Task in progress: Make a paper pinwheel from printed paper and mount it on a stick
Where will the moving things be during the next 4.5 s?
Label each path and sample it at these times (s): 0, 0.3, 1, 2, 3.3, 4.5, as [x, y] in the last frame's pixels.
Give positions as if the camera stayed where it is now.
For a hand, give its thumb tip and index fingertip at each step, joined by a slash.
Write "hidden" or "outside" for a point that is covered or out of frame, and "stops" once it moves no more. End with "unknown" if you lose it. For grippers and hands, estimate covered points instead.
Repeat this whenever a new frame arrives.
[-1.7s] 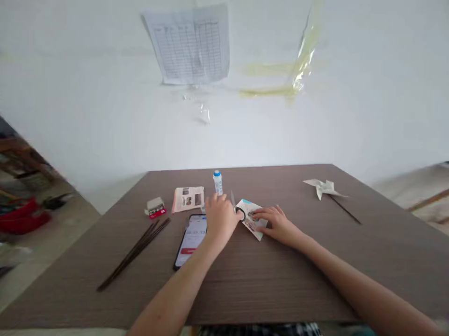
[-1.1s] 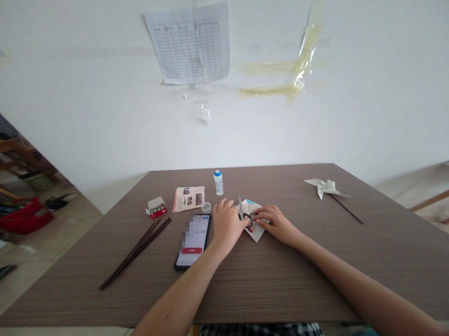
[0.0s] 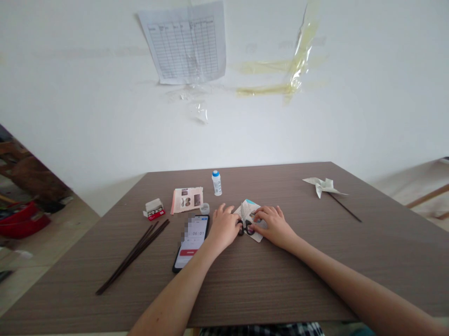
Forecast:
black-handled scissors: [245, 224] [246, 223] [252, 219] [263, 216] [269, 211] [281, 222]
creased printed paper square with a blue corner: [250, 217] [250, 217] [250, 217] [247, 218] [245, 216] [239, 212]
right hand: [252, 225]/[253, 225] [259, 222]/[256, 223] [260, 225]/[252, 217] [267, 222]/[267, 222] [273, 215]/[268, 211] [272, 223]/[275, 226]

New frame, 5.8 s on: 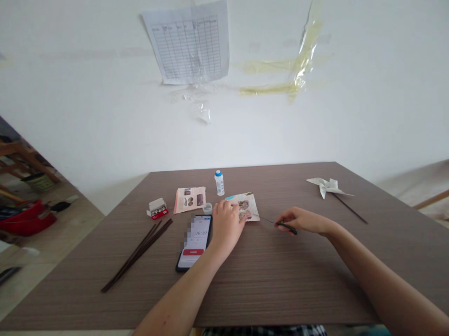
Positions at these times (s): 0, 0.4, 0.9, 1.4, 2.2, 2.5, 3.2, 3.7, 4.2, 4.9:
black-handled scissors: [279, 225] [281, 219] [278, 225] [279, 227] [278, 220] [277, 221] [271, 221] [266, 225] [268, 227] [263, 226]
creased printed paper square with a blue corner: [243, 207] [245, 204] [247, 203] [252, 195] [244, 188] [244, 189] [238, 190] [239, 192] [237, 189] [236, 186]
left hand: [243, 216]/[242, 213] [245, 221]/[246, 222] [246, 210]/[248, 216] [241, 206]/[242, 209] [243, 205]/[242, 208] [246, 202]/[241, 205] [244, 204]/[237, 206] [243, 206]/[238, 207] [244, 203]/[236, 206] [244, 198]/[235, 202]
right hand: [275, 230]/[278, 234] [276, 224]/[282, 229] [272, 230]/[278, 233] [269, 231]/[272, 234] [268, 222]/[267, 220] [266, 224]/[266, 222] [261, 223]/[262, 221] [258, 227]/[258, 222] [260, 229]/[258, 222] [255, 234]/[258, 232]

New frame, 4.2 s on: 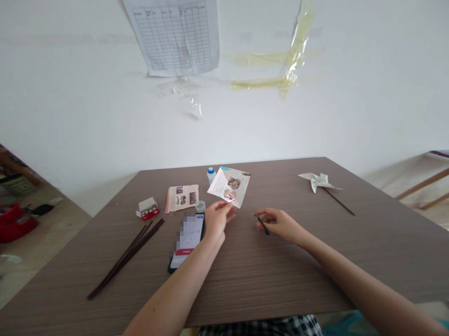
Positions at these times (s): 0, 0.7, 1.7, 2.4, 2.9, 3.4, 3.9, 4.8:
black-handled scissors: [262, 223] [256, 223] [254, 220] stops
right hand: [254, 226]/[251, 219] [248, 231]/[251, 229] stops

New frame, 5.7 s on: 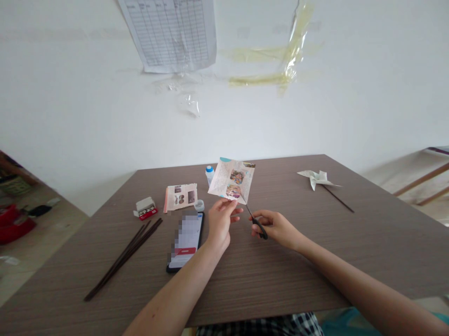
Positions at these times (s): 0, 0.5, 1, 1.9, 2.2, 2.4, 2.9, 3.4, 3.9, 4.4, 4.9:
creased printed paper square with a blue corner: [233, 180] [232, 180] [230, 182] [235, 183] [235, 182] [235, 182] [238, 184] [238, 184] [237, 184] [240, 186] [240, 186]

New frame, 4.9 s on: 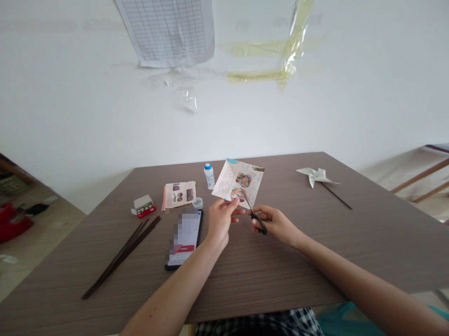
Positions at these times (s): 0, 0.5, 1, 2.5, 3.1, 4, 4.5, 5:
black-handled scissors: [252, 211] [252, 212] [252, 212] [269, 202] [274, 193] [271, 193] [269, 194] [259, 204]
creased printed paper square with a blue corner: [239, 183] [239, 183] [239, 183] [253, 208] [252, 196] [248, 192] [244, 188] [231, 181]
left hand: [245, 194]/[237, 200] [246, 194]/[238, 200] [244, 194]/[237, 199] [249, 215]/[249, 212] [249, 213]/[244, 207] [250, 209]/[247, 208] [250, 203]/[242, 205] [239, 196]/[232, 198]
right hand: [245, 223]/[247, 218] [245, 223]/[247, 217] [244, 225]/[249, 219] [263, 210]/[265, 201] [262, 200]/[270, 193] [258, 199]/[267, 194] [257, 201]/[264, 194] [253, 209]/[250, 207]

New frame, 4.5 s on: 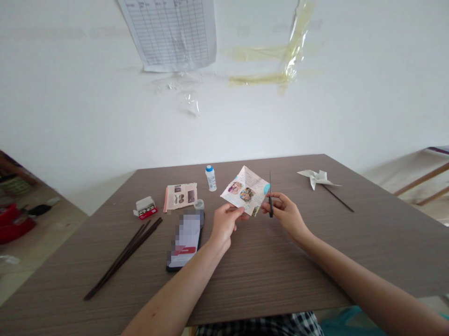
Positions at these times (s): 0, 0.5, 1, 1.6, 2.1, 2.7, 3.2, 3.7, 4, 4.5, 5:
black-handled scissors: [270, 197] [260, 206] [257, 218] [253, 220] stops
creased printed paper square with a blue corner: [246, 190] [233, 183] [230, 180] [232, 180] [232, 180] [233, 180] [233, 180] stops
left hand: [251, 205]/[243, 207] [240, 198]/[234, 200] [237, 195]/[230, 198] [239, 196]/[231, 199] [239, 197]/[232, 199] [239, 197]/[232, 200] [240, 197]/[232, 200] [238, 197]/[232, 199] [241, 196]/[232, 200] stops
right hand: [258, 203]/[265, 197] [254, 211]/[251, 209] [249, 231]/[251, 222] [247, 232]/[247, 226] stops

